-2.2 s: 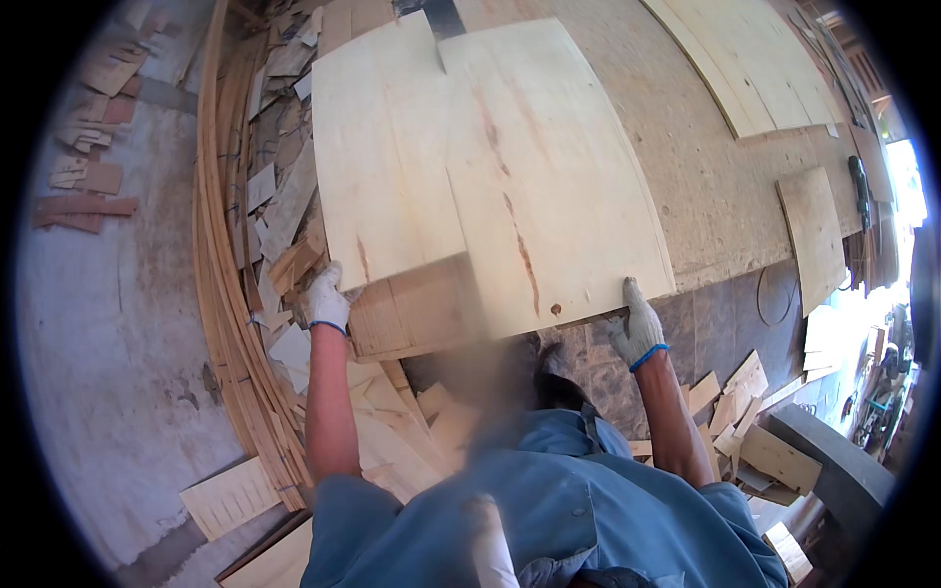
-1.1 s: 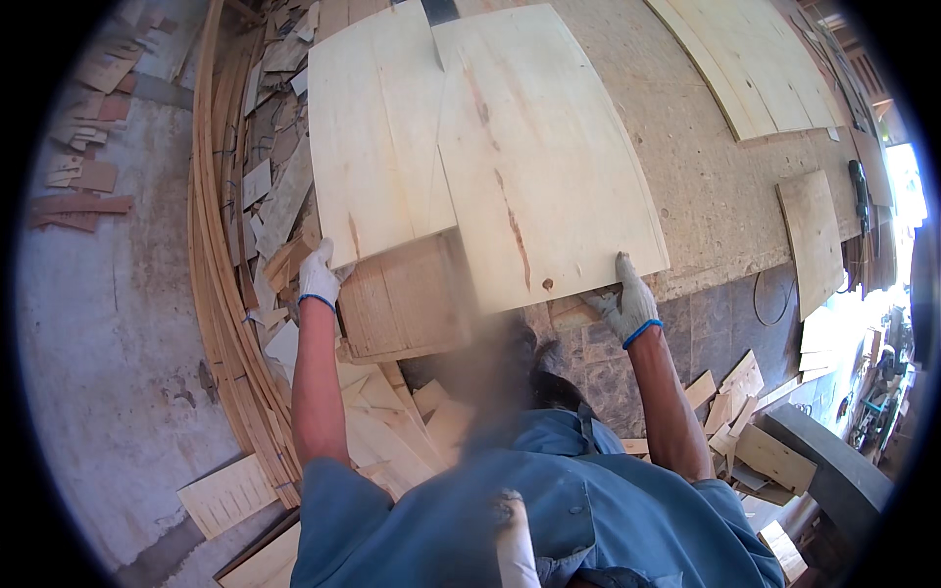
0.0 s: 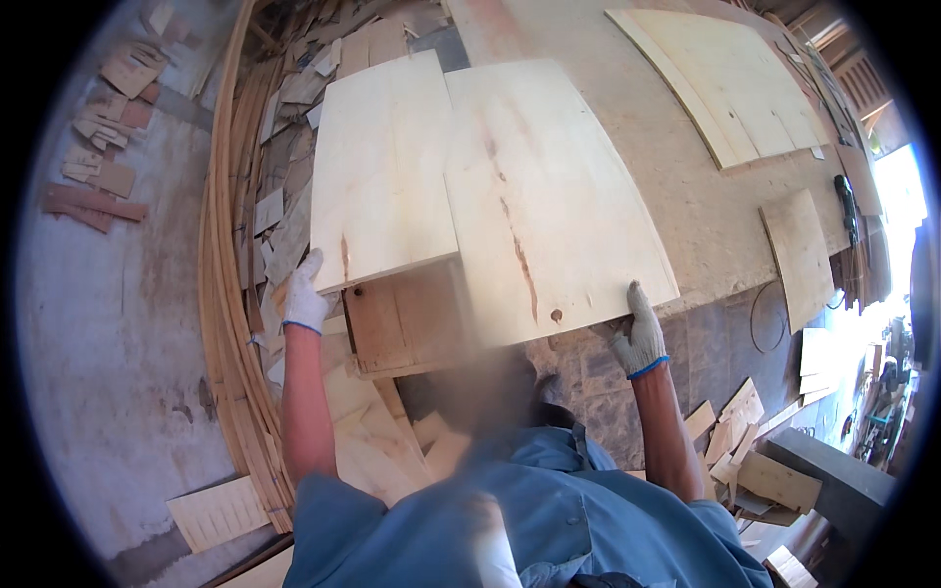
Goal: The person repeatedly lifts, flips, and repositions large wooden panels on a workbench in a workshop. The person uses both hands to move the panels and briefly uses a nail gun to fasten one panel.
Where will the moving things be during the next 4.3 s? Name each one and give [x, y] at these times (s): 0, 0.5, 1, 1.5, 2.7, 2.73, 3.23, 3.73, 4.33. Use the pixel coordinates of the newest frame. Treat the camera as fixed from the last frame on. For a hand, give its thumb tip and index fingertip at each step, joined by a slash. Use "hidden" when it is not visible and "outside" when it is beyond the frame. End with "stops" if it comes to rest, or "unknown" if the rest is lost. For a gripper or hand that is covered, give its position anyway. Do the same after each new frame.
large stepped pale plywood panel: [476, 188] [469, 220] [473, 308] [447, 292] [431, 254] [431, 255] [431, 265] [410, 291] [385, 280]
left hand: [313, 247]/[324, 244] [288, 300]/[303, 289] [381, 446]/[368, 429] [324, 393]/[330, 383] [298, 334]/[310, 331] [297, 335]/[308, 331] [301, 343]/[312, 339] [296, 376]/[310, 375] [274, 355]/[283, 350]
right hand: [637, 285]/[621, 279] [621, 353]/[603, 344] [674, 393]/[669, 387] [619, 357]/[613, 369] [597, 321]/[596, 334] [597, 320]/[597, 333] [591, 341]/[590, 349] [567, 371]/[567, 378] [537, 390]/[538, 398]

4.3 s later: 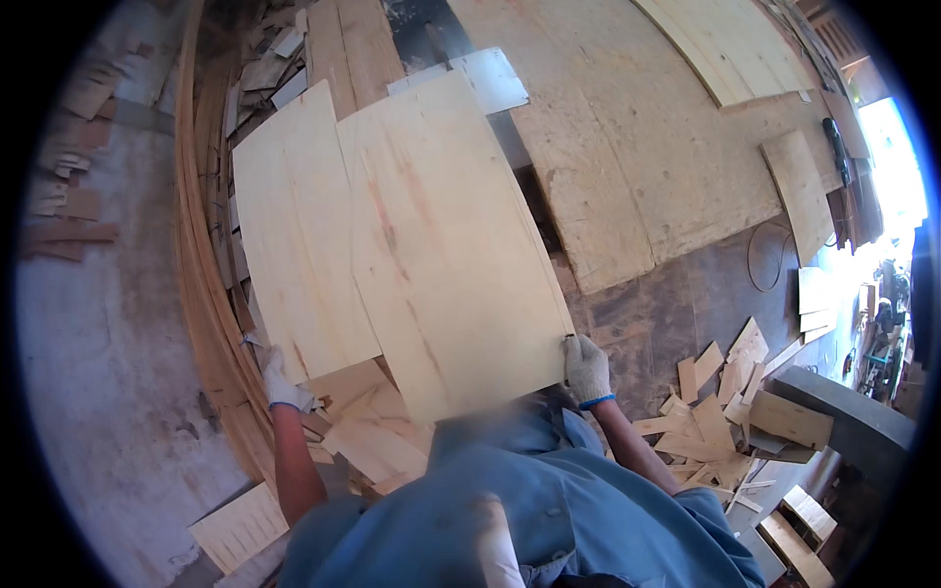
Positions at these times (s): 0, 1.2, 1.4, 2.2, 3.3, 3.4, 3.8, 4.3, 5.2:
large stepped pale plywood panel: [390, 243] [376, 219] [375, 212] [373, 202] [373, 196] [373, 192] [374, 188] [367, 176] [361, 146]
left hand: [274, 346]/[283, 339] [256, 322]/[265, 318] [255, 320]/[265, 316] [256, 314]/[268, 309] [255, 294]/[269, 291] [254, 291]/[268, 289] [253, 283]/[268, 286] [247, 275]/[261, 277] [240, 240]/[255, 244]
right hand: [568, 342]/[569, 351] [549, 323]/[548, 332] [546, 318]/[545, 325] [551, 306]/[549, 313] [461, 320]/[460, 295] [460, 316]/[459, 291] [455, 311]/[454, 286] [448, 298]/[446, 269] [433, 250]/[429, 222]

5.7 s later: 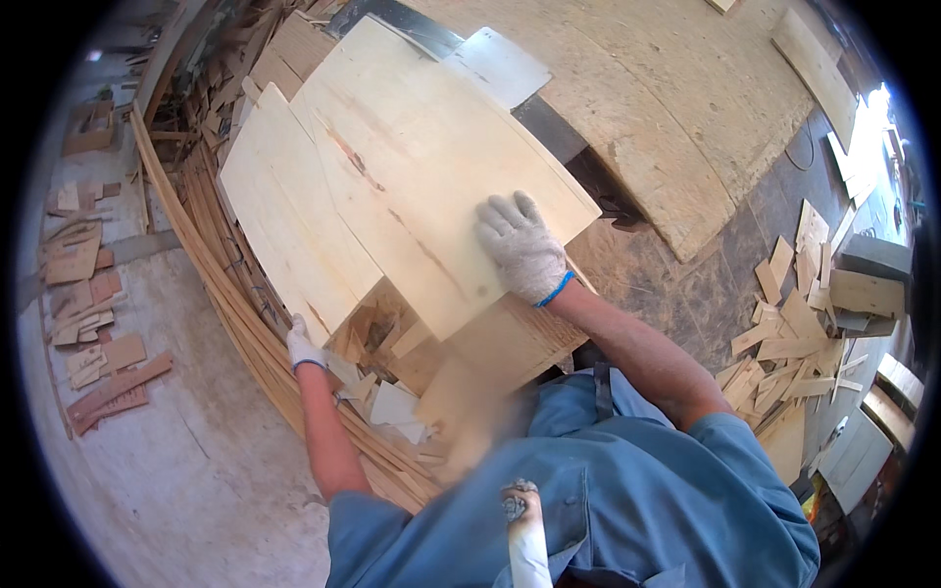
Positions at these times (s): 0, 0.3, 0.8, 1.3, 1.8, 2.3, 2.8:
large stepped pale plywood panel: [375, 179] [367, 170] [355, 156] [350, 150] [349, 150] [348, 149] [358, 162]
left hand: [294, 317]/[307, 312] [290, 306]/[302, 302] [279, 293]/[295, 290] [274, 286]/[290, 284] [273, 283]/[289, 279] [275, 284]/[286, 280] [282, 299]/[298, 292]
right hand: [500, 249]/[486, 228] [490, 228]/[474, 211] [470, 206]/[455, 190] [463, 197]/[445, 178] [463, 199]/[450, 171] [483, 169]/[497, 128] [507, 196]/[520, 154]

